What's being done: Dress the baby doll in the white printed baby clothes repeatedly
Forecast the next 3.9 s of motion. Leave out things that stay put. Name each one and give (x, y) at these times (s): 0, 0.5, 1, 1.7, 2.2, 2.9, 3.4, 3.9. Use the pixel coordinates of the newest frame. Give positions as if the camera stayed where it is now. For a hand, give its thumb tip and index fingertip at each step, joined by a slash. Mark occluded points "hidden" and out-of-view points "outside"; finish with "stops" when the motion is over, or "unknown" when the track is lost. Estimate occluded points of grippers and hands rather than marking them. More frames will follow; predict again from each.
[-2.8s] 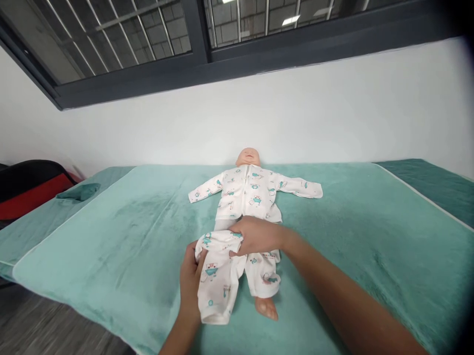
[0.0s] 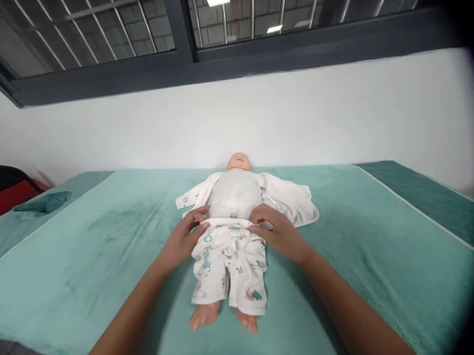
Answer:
white printed baby pants: (230, 258) (239, 238) (237, 238) (241, 232) (235, 234) (241, 235) (243, 235) (240, 230)
baby doll: (234, 211) (234, 211) (233, 197) (236, 197) (234, 198) (238, 200) stops
left hand: (208, 225)/(204, 228) (218, 184)/(215, 190) (217, 192)/(218, 201) (218, 187)/(225, 190) (218, 188)/(222, 190) (216, 188)/(217, 191) (218, 181)/(212, 186) (222, 180)/(222, 181)
right hand: (253, 226)/(257, 229) (256, 181)/(260, 186) (259, 194)/(262, 201) (259, 189)/(264, 193) (248, 204)/(246, 192) (258, 194)/(258, 187) (258, 184)/(256, 183) (249, 179)/(249, 179)

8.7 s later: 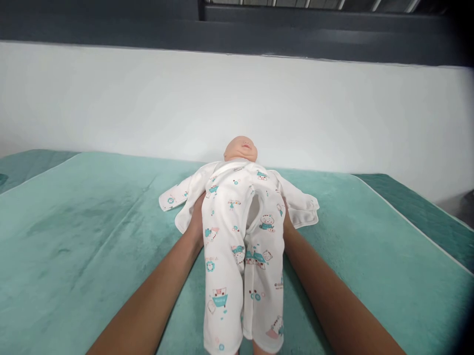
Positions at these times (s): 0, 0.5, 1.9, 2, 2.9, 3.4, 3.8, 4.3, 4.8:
white printed baby pants: hidden (243, 244) (238, 235) (238, 235) (238, 249) (236, 247) (234, 239) (236, 241) (237, 247)
baby doll: hidden (243, 197) (239, 202) (239, 204) (238, 222) (238, 222) (241, 211) (246, 215) (240, 216)

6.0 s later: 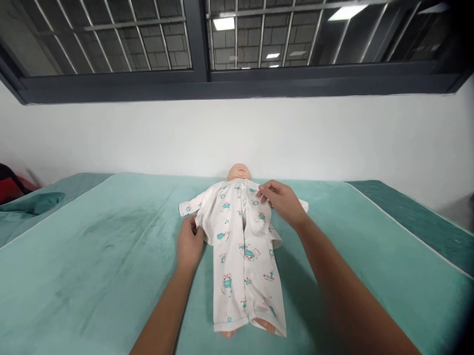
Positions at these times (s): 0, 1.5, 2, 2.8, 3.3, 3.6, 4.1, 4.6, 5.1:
left hand: (200, 227)/(198, 216) (236, 177)/(237, 181) (240, 173)/(240, 176) (239, 174)/(237, 176) (242, 176)/(237, 174) (238, 177)/(233, 172) (234, 184)/(237, 182) (236, 196)/(237, 195) (239, 191)/(240, 191)
right hand: (260, 188)/(258, 197) (241, 179)/(245, 186) (243, 171)/(243, 179) (239, 178)/(239, 179) (238, 184)/(239, 181) (236, 183)/(238, 175) (240, 194)/(237, 187) (246, 198)/(246, 203) (243, 193)/(242, 194)

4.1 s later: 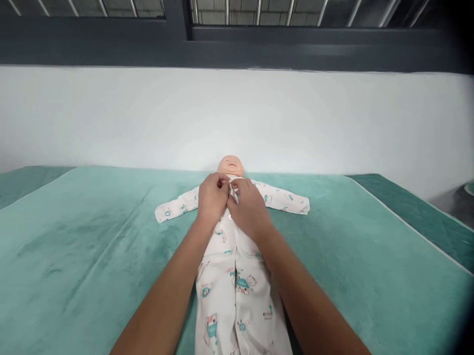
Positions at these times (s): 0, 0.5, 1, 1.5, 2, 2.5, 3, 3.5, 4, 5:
left hand: (226, 184)/(230, 180) (229, 201)/(230, 198) (232, 194)/(234, 194) (232, 194)/(233, 192) (230, 194)/(227, 192) (228, 202)/(231, 204) (234, 215)/(233, 224) (240, 214)/(238, 218) (242, 217)/(238, 215) (215, 206)/(204, 226)
right hand: (234, 196)/(229, 187) (241, 203)/(241, 209) (238, 197)/(236, 197) (233, 202)/(233, 197) (230, 208)/(232, 196) (237, 224)/(241, 218) (241, 220)/(245, 227) (238, 227)/(243, 222) (232, 232)/(238, 216) (241, 209)/(239, 194)

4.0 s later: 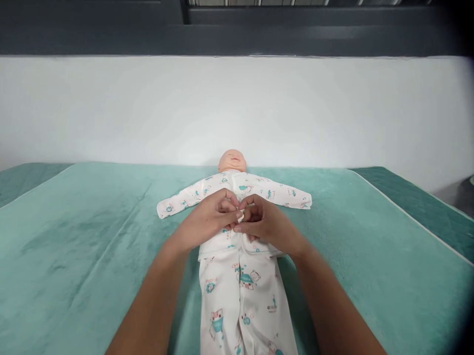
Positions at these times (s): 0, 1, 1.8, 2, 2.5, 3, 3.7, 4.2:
left hand: (245, 213)/(240, 211) (216, 202)/(205, 222) (194, 276)/(197, 273) (184, 267)/(189, 261) (160, 206)/(162, 193) (154, 221)/(162, 200) outside/(212, 348) outside
right hand: (235, 229)/(240, 212) (243, 205)/(241, 189) (278, 261)/(272, 262) (285, 259)/(282, 257) (311, 197)/(311, 192) (293, 207)/(293, 194) outside outside

